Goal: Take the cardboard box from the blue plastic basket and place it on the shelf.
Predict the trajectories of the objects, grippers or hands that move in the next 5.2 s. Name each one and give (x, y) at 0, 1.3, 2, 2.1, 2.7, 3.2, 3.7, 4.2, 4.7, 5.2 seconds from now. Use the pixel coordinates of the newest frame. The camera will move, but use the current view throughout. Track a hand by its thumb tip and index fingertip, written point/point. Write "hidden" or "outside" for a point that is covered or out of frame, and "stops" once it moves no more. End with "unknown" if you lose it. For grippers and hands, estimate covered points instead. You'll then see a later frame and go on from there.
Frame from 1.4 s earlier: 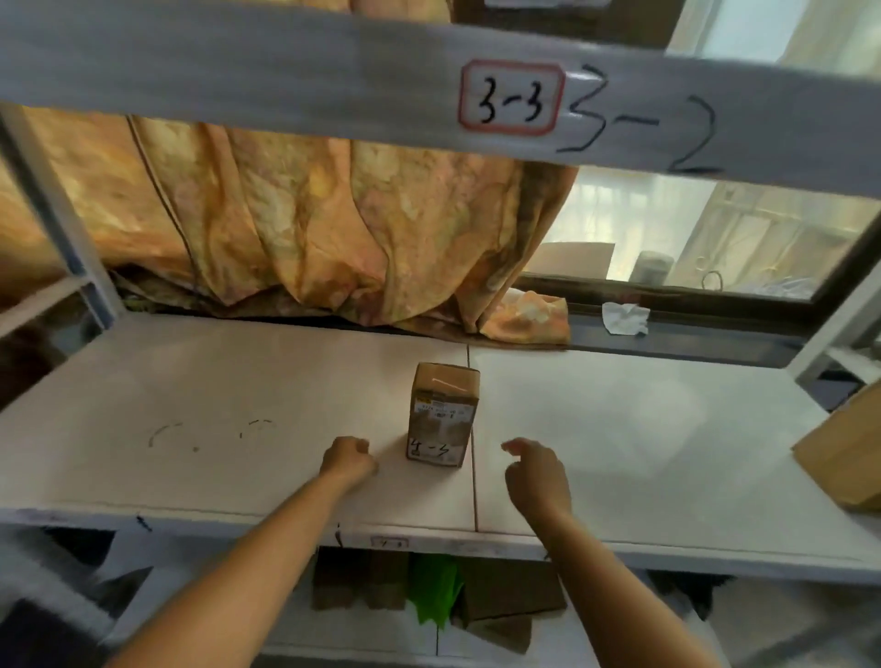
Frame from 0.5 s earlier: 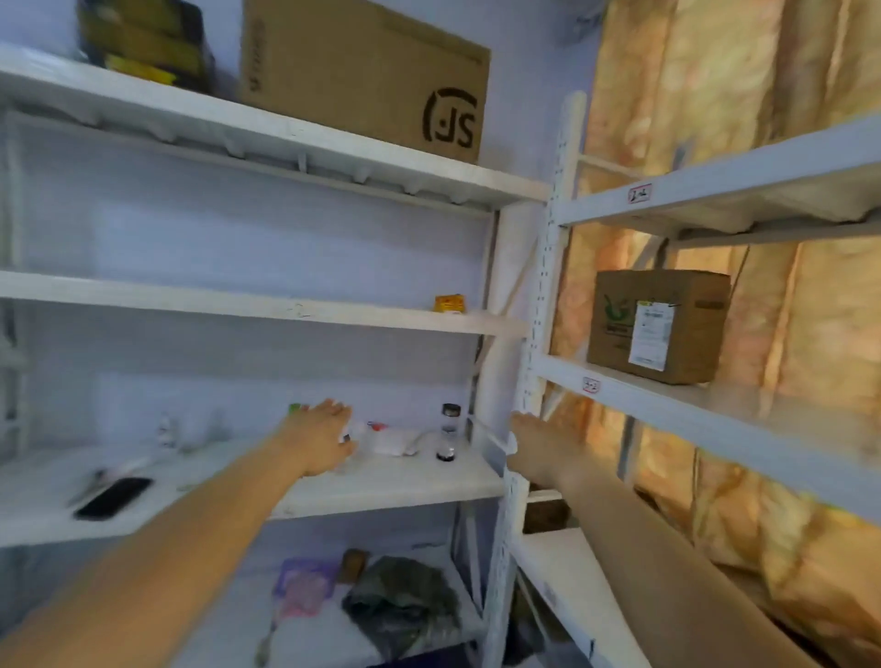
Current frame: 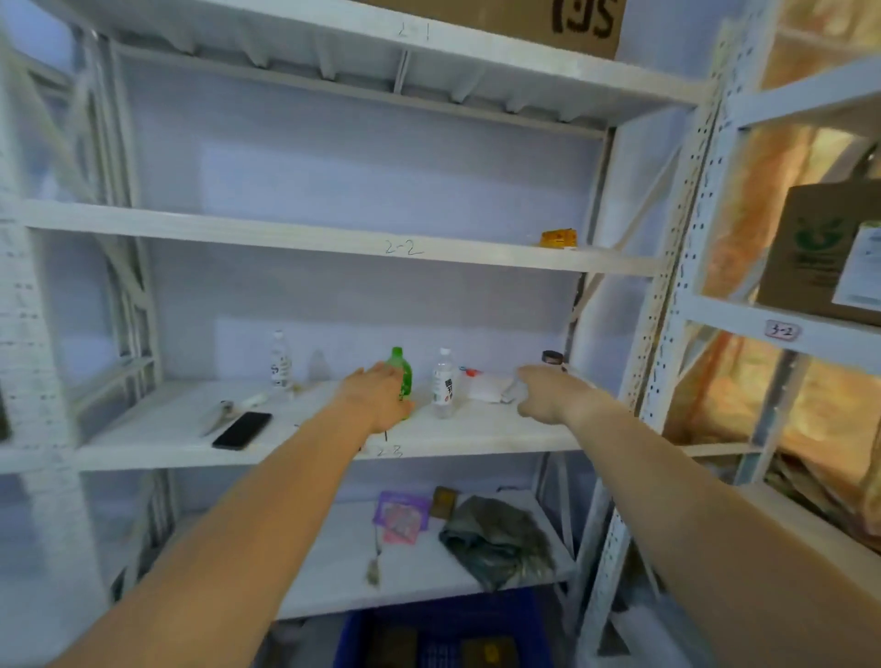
flat cardboard box with white barcode label marked 4-4: hidden (391, 609) outside outside (410, 659) (458, 606) (462, 556) (470, 483) (577, 553) (772, 512)
left hand: (414, 398)/(400, 359) (376, 628)/(378, 612) outside outside outside (436, 616)/(436, 619) (433, 557)/(438, 550) (427, 502)/(433, 482) (517, 575)/(523, 545) (661, 519)/(672, 471)
right hand: (522, 402)/(517, 374) (429, 664)/(435, 654) outside outside (425, 663)/outside (449, 636)/(445, 636) (498, 581)/(504, 591) (509, 526)/(514, 519) (648, 631)/(656, 624) outside

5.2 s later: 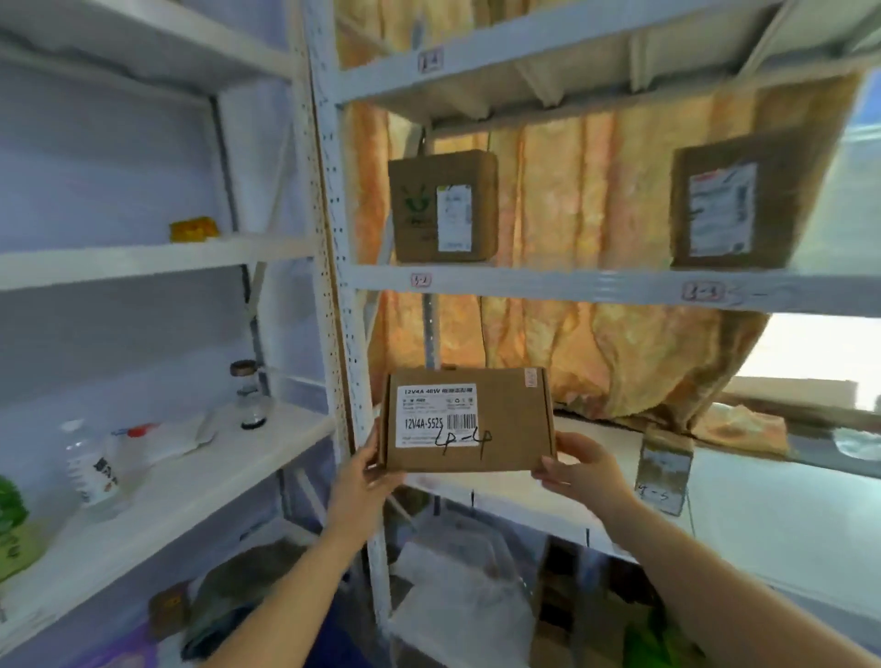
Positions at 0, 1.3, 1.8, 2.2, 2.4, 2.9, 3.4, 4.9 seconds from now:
flat cardboard box with white barcode label marked 4-4: (468, 420) outside outside outside outside outside outside outside
left hand: (404, 475)/(397, 428) outside outside outside outside/(865, 528) outside outside outside/(569, 611)
right hand: (543, 464)/(540, 441) outside outside outside outside outside outside (706, 626)/(678, 589)

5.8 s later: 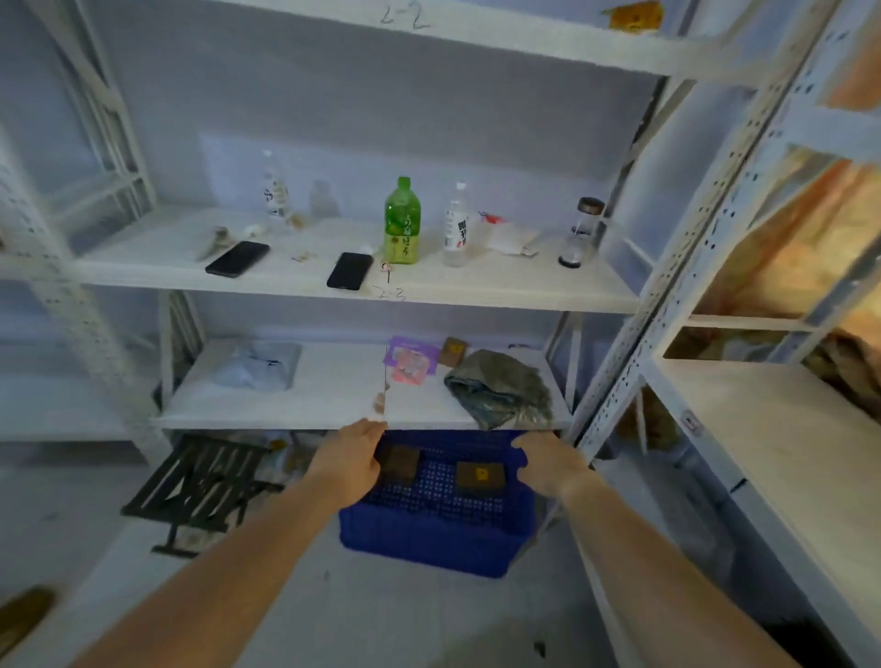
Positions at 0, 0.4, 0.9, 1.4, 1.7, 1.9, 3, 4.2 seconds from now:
small taped cardboard box marked 4-2: hidden (390, 517) (390, 517) (390, 517) (395, 524) (392, 526) (443, 429) (647, 244)
left hand: (372, 456)/(383, 416) (334, 426)/(348, 400) (372, 444)/(383, 430) (391, 507)/(398, 491) (385, 538)/(392, 511) (385, 530)/(386, 506) (434, 436)/(434, 445) (612, 288)/(625, 255)
right hand: (522, 466)/(512, 453) (446, 446)/(444, 444) (463, 474)/(463, 470) (434, 513)/(433, 512) (423, 527)/(422, 532) (423, 530)/(422, 534) (447, 440)/(444, 437) (643, 296)/(647, 279)

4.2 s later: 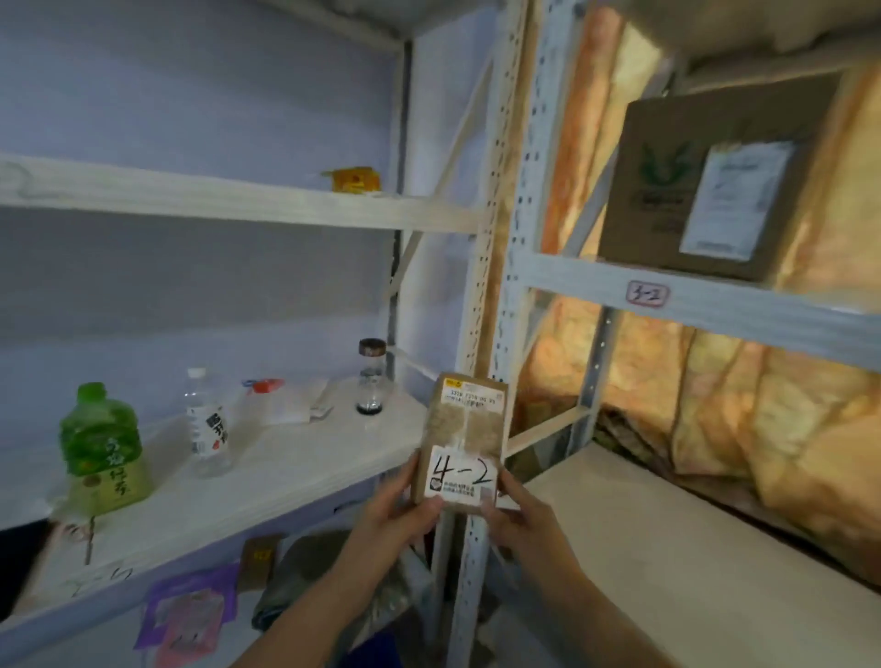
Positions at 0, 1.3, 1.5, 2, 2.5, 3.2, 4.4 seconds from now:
small taped cardboard box marked 4-2: (464, 442) (621, 471) (631, 474) (631, 473) (635, 473) (627, 483) hidden
left hand: (440, 503)/(441, 453) (581, 522)/(588, 493) (593, 519)/(605, 496) (595, 513)/(591, 495) (598, 530)/(599, 493) (469, 538)/(471, 511) outside
right hand: (479, 496)/(475, 468) (629, 535)/(639, 491) (645, 538)/(645, 494) (631, 559)/(636, 514) (631, 557)/(642, 505) (550, 548)/(563, 537) outside

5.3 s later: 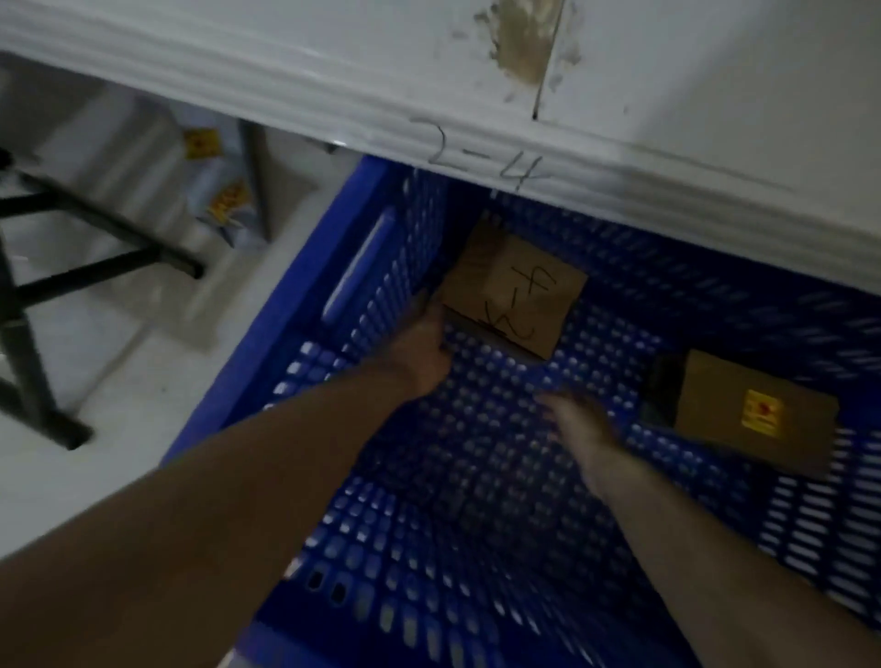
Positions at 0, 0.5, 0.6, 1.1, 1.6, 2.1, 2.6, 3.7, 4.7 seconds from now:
plain cardboard box marked 4-3: (511, 292) (562, 359) (564, 360) (565, 452) hidden hidden hidden hidden hidden
left hand: (451, 338)/(440, 285) (470, 416)/(467, 374) (476, 399)/(467, 343) (516, 481)/(488, 441) unknown
right hand: (530, 389)/(545, 387) (541, 398)/(534, 411) (549, 408)/(555, 423) (584, 518)/(584, 503) unknown

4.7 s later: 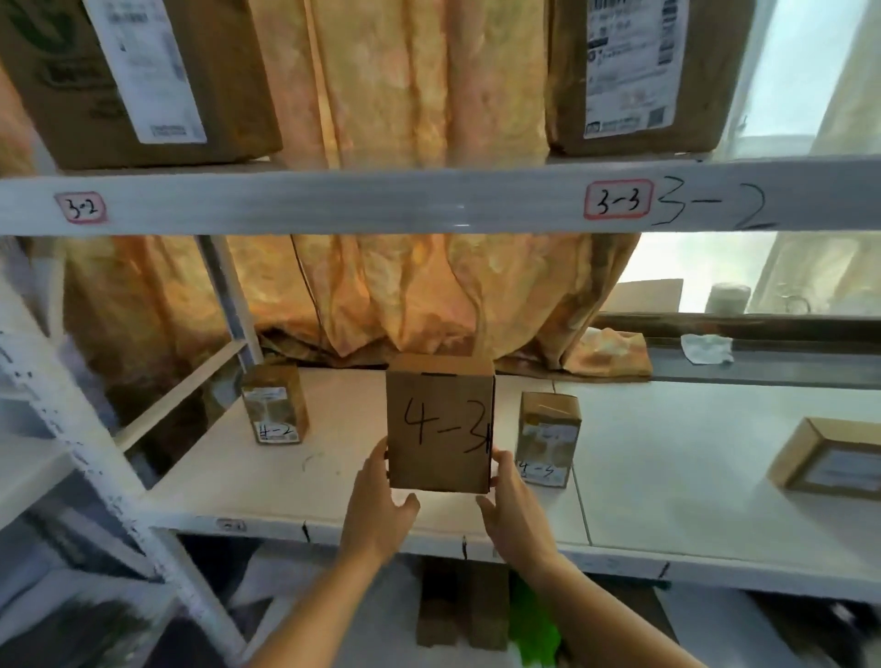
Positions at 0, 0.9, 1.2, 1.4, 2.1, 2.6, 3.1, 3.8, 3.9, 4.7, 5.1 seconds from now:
plain cardboard box marked 4-3: (440, 423) (471, 421) (474, 422) (474, 422) (474, 422) hidden hidden hidden hidden hidden hidden
left hand: (417, 492)/(395, 436) (456, 490)/(438, 429) (421, 527)/(410, 477) (378, 610)/(379, 548) outside outside outside outside outside outside outside
right hand: (475, 492)/(483, 451) (490, 498)/(516, 446) (507, 530)/(523, 487) (487, 607)/(485, 539) outside outside outside outside outside outside outside

